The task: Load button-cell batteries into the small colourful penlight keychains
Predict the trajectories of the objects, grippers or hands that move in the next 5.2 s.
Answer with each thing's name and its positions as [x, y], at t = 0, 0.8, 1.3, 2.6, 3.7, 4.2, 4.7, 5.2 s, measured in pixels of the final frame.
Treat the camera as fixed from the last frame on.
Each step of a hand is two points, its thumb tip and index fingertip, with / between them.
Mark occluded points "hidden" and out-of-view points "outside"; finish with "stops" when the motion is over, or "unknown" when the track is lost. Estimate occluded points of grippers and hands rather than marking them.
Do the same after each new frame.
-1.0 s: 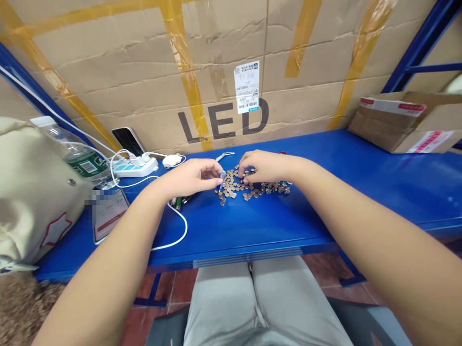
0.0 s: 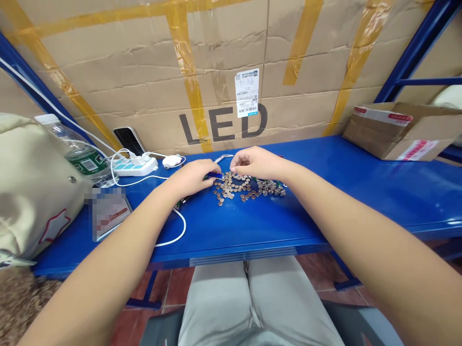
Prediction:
right hand: [234, 172]/[233, 172] [235, 175]/[222, 171] [235, 174]/[225, 170] [239, 166]/[233, 165] [228, 166]/[228, 164] [240, 181]/[240, 180] [228, 168]/[227, 166] [258, 177]/[258, 176]

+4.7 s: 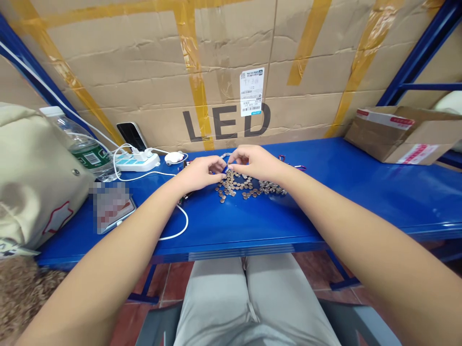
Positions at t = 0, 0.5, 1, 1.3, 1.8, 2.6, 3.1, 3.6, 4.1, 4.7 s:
blue penlight keychain: [224, 170] [223, 169] [224, 168] [224, 164] [227, 160] [228, 160] [228, 158] [222, 160] [220, 153] [221, 157]
left hand: [226, 177]/[226, 172] [224, 176]/[224, 169] [224, 176]/[225, 168] [227, 171]/[229, 165] [228, 163]/[230, 160] [231, 164]/[232, 162] [230, 160]/[233, 156] [227, 161]/[228, 158] [224, 152]/[218, 163] [228, 156]/[222, 166]
right hand: [231, 166]/[230, 164] [260, 176]/[260, 175] [248, 166]/[250, 168] [234, 157]/[236, 159] [234, 155]/[237, 166] [231, 154]/[238, 164] [233, 145]/[238, 162] [264, 162]/[268, 164] [236, 160]/[236, 160] [229, 166]/[231, 162]

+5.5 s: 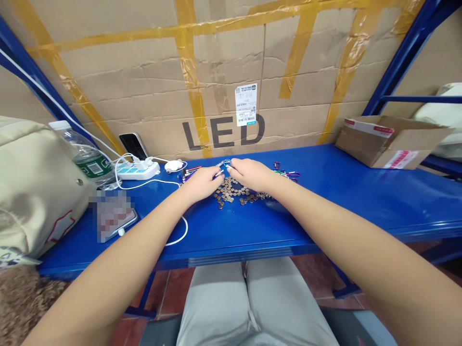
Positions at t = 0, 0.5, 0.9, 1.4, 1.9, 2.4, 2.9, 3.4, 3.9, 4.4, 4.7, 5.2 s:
blue penlight keychain: [221, 170] [225, 171] [227, 162] [230, 167] [238, 163] [235, 166] stops
blue penlight keychain: hidden hidden hidden hidden [212, 175] [214, 174] [221, 168] [221, 168] [221, 168] [218, 169] stops
left hand: [223, 175]/[218, 182] [224, 175]/[222, 171] [221, 164]/[218, 163] [228, 168]/[224, 166] [212, 182]/[208, 184] [215, 177]/[210, 180] [220, 174]/[221, 168] [222, 176]/[221, 171] [222, 174]/[221, 170] [218, 174]/[218, 169] [218, 177]/[218, 172] [218, 178]/[218, 173]
right hand: [227, 168]/[233, 174] [228, 171]/[232, 176] [233, 164]/[238, 172] [227, 169]/[228, 170] [243, 161]/[241, 160] [242, 173]/[233, 175] [237, 169]/[232, 168] [229, 163]/[224, 162] [229, 164]/[225, 165] [236, 164]/[229, 165] [237, 181]/[235, 181] [233, 176]/[232, 176]

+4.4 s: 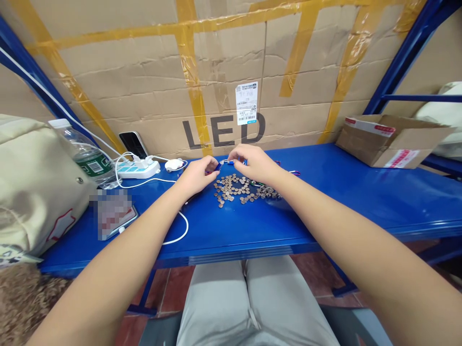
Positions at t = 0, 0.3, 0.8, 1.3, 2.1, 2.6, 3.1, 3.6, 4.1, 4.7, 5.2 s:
right hand: [236, 163]/[229, 163] [237, 180]/[235, 180] [233, 175]/[232, 174] [228, 170]/[226, 166] [239, 178]/[239, 178] [228, 166]/[225, 167] [238, 173]/[230, 169] [239, 177]/[238, 178] [238, 179]/[238, 180] [233, 172]/[232, 173] [230, 171]/[225, 169]

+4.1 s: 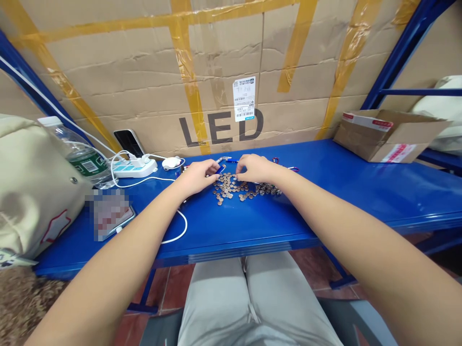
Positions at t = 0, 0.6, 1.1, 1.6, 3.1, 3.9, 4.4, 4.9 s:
right hand: [237, 177]/[237, 177] [232, 170]/[231, 170] [228, 168]/[224, 166] [244, 177]/[243, 176] [239, 169]/[233, 170] [229, 160]/[231, 163] [228, 157]/[228, 159] [228, 156]/[231, 155]

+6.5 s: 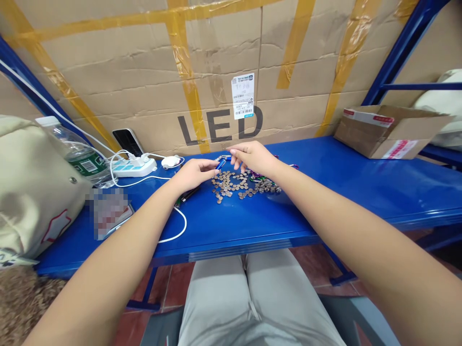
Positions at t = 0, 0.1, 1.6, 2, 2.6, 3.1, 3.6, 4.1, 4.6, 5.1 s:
left hand: [222, 172]/[223, 164] [222, 173]/[223, 164] [220, 158]/[225, 163] [204, 162]/[215, 161] [222, 160]/[221, 171] [224, 162]/[224, 165] [227, 159]/[228, 169] [228, 164]/[227, 170] [226, 172]/[222, 180] [228, 168]/[225, 169]
right hand: [230, 152]/[224, 156] [229, 156]/[223, 160] [219, 164]/[222, 169] [224, 150]/[225, 153] [227, 155]/[234, 165] [230, 153]/[234, 164] [230, 152]/[235, 160] [239, 146]/[248, 156] [273, 169]/[270, 170] [254, 168]/[251, 171]

